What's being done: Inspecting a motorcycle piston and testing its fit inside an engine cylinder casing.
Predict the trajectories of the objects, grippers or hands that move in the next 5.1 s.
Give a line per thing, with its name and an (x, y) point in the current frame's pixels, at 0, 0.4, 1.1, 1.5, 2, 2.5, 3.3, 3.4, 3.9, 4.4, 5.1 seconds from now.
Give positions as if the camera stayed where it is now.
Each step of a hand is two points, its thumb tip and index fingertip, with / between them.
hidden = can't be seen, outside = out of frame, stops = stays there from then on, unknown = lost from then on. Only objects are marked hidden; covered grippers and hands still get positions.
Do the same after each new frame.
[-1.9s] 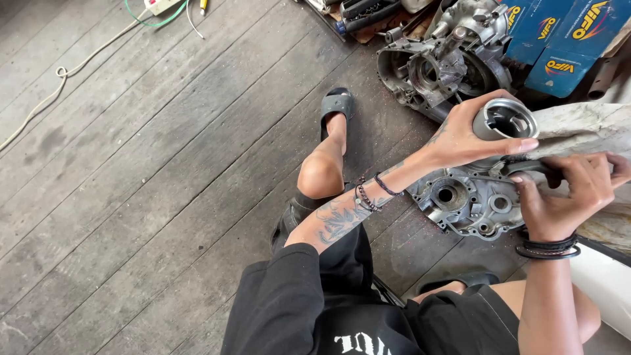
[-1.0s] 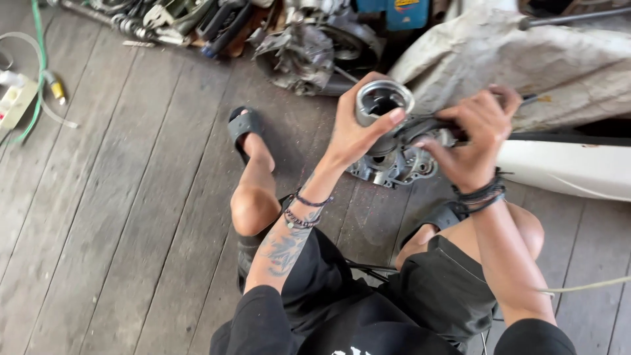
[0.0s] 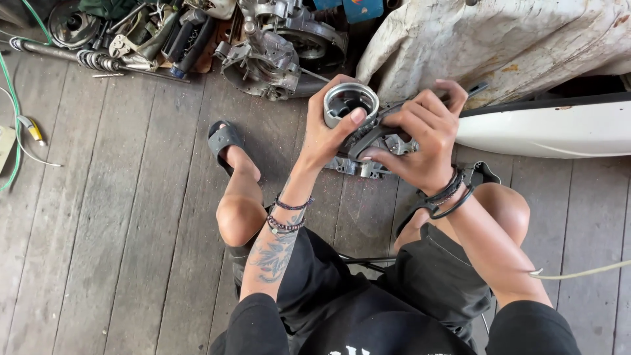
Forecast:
silver metal piston: (350, 111) (348, 115) (353, 120) (345, 112) (333, 103) (331, 100) (374, 99) (377, 109) (372, 127) (350, 121) (345, 115)
dark-handled wire brush: (404, 118) (400, 121) (413, 115) (397, 114) (378, 108) (376, 112) (418, 109) (425, 106) (429, 89) (406, 120) (426, 106)
left hand: (365, 113)/(367, 93) (359, 116)/(362, 96) (362, 116)/(366, 99) (356, 105)/(355, 88) (349, 98)/(339, 74) (318, 84)/(331, 70) (353, 108)/(355, 93) (367, 127)/(358, 87) (373, 142)/(371, 111) (329, 109)/(346, 81) (358, 134)/(343, 83)
right hand: (353, 155)/(382, 127) (356, 151)/(380, 122) (375, 133)/(399, 115) (381, 119)/(384, 118) (372, 112)/(372, 103) (372, 118)/(366, 101) (394, 126)/(394, 79) (405, 125)/(392, 84) (406, 108)/(426, 58) (381, 133)/(391, 114) (392, 112)/(413, 106)

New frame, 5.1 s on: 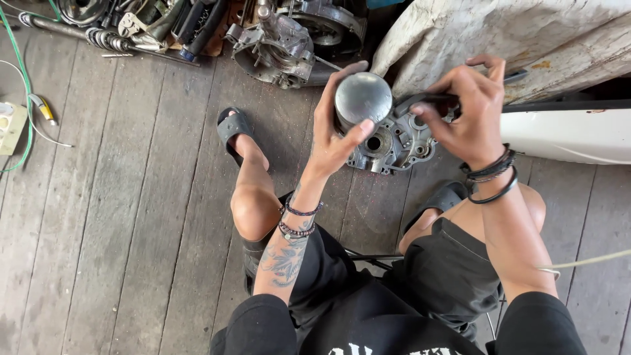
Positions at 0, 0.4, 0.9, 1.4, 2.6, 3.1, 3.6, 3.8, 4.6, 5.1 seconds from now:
silver metal piston: (362, 104) (376, 113) (378, 117) (379, 118) (375, 126) (375, 121) (373, 109) stops
dark-handled wire brush: (449, 96) (442, 108) (445, 124) (440, 144) (442, 118) (444, 115) (432, 128) (430, 134) (428, 133) (433, 133)
left hand: (375, 125)/(362, 68) (406, 139)/(383, 84) (404, 149)/(378, 87) (401, 139)/(378, 89) (402, 141)/(390, 98) (400, 138)/(387, 94) (397, 129)/(380, 84) (397, 136)/(374, 83) (396, 141)/(370, 82) (397, 143)/(373, 83)
right hand: (412, 101)/(434, 95) (415, 106)/(430, 102) (421, 122)/(437, 121) (407, 146)/(423, 145) (414, 121)/(427, 115) (416, 113)/(431, 110) (404, 127)/(418, 123) (402, 138)/(416, 134) (406, 134)/(420, 130) (411, 132)/(426, 128)

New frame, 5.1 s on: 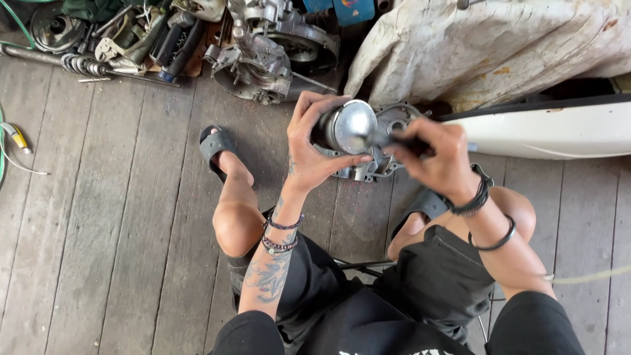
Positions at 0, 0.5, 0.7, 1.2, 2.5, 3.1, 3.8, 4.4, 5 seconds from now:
silver metal piston: (347, 127) (358, 138) (357, 145) (357, 150) (361, 161) (350, 152) (346, 150) (343, 146) (348, 152)
dark-handled wire brush: (409, 144) (413, 143) (418, 132) (429, 151) (431, 142) (426, 148) (419, 153) (419, 138) (413, 143)
left hand: (373, 157)/(346, 101) (384, 158)/(368, 113) (384, 161)/(373, 119) (372, 181)/(369, 126) (379, 195)/(380, 127) (363, 192)/(366, 113) (359, 188)/(358, 110) (355, 182)/(356, 107) (362, 188)/(363, 116)
right hand: (388, 145)/(402, 140) (389, 142)/(401, 137) (394, 138)/(408, 130) (399, 156)/(412, 147) (403, 147)/(416, 140) (397, 152)/(409, 147) (393, 160)/(402, 150) (397, 143)/(407, 138) (385, 153)/(397, 146)

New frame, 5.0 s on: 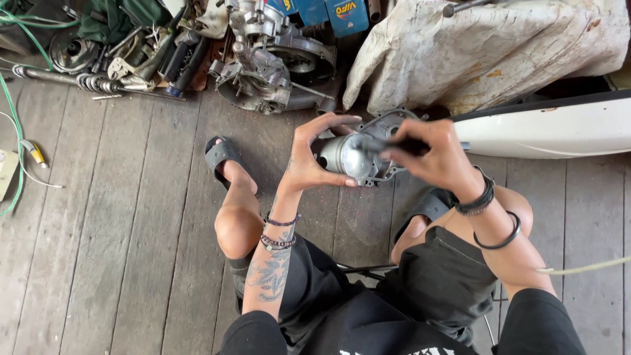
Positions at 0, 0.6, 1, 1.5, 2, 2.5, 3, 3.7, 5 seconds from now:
silver metal piston: (346, 156) (348, 156) (347, 155) (347, 157) (331, 137) (362, 123) (359, 168) (426, 102) (354, 120)
dark-handled wire brush: (409, 147) (407, 152) (405, 159) (403, 165) (414, 128) (399, 133) (401, 166) (470, 99) (405, 150)
left hand: (360, 190)/(360, 121) (362, 190)/(358, 116) (366, 186)/(357, 113) (364, 189)/(359, 117) (299, 126)/(345, 95) (333, 123)/(342, 100) (310, 134)/(357, 87) (315, 117)/(374, 109) (347, 124)/(335, 112)
right hand: (383, 156)/(393, 150) (379, 162)/(389, 155) (379, 169)/(385, 163) (378, 176)/(385, 168) (394, 139)/(399, 118) (359, 155)/(381, 113) (364, 189)/(358, 147) (422, 122)/(444, 80) (376, 150)/(388, 144)

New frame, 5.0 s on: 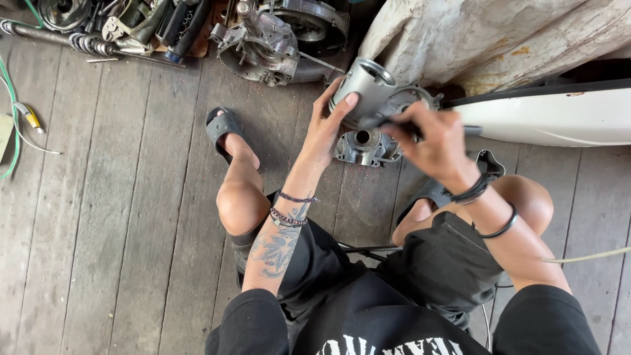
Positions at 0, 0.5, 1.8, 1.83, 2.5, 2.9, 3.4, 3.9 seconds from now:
silver metal piston: (362, 93) (362, 94) (353, 103) (352, 101) (355, 90) (360, 95) (351, 93) (361, 111)
dark-handled wire brush: (416, 126) (426, 112) (428, 112) (427, 111) (421, 111) (410, 124) (423, 110) (427, 111)
left hand: (355, 96)/(342, 83) (340, 88)/(351, 74) (329, 84)/(349, 78) (329, 84)/(344, 82) (332, 94)/(344, 76) (333, 95)/(348, 83) (371, 121)/(347, 55) (352, 99)/(353, 69)
right hand: (384, 126)/(398, 120) (396, 109)/(413, 106) (399, 108)/(415, 103) (397, 109)/(413, 103) (396, 116)/(410, 105) (383, 138)/(393, 124) (398, 117)/(414, 106) (403, 115)/(415, 108)

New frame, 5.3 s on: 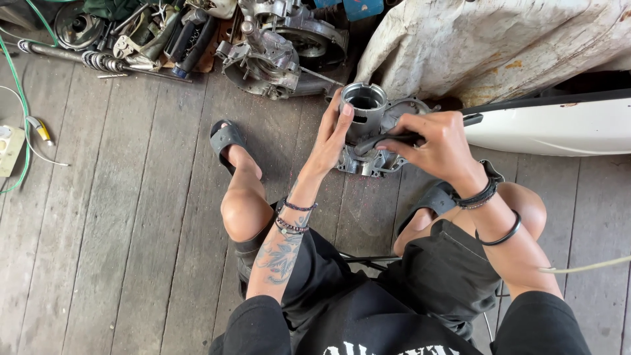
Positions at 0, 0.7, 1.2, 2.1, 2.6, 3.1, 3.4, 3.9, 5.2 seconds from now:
silver metal piston: (362, 112) (351, 113) (354, 119) (359, 117) (364, 119) (358, 123) (359, 125) (357, 118) (359, 120)
dark-handled wire brush: (412, 136) (403, 141) (417, 122) (416, 124) (419, 118) (424, 114) (424, 116) (408, 133) (412, 118)
left hand: (350, 108)/(346, 91) (338, 109)/(348, 93) (344, 102)/(358, 87) (354, 112)/(364, 88) (358, 118)/(366, 88) (365, 127)/(367, 101) (365, 122)/(364, 103) (350, 106)/(362, 100) (364, 119)/(360, 98)
right hand: (384, 143)/(396, 134) (377, 147)/(393, 139) (391, 129)/(408, 122) (391, 135)/(403, 123) (396, 130)/(407, 115) (399, 124)/(410, 112) (399, 127)/(409, 115) (383, 148)/(394, 132) (391, 130)/(411, 117)

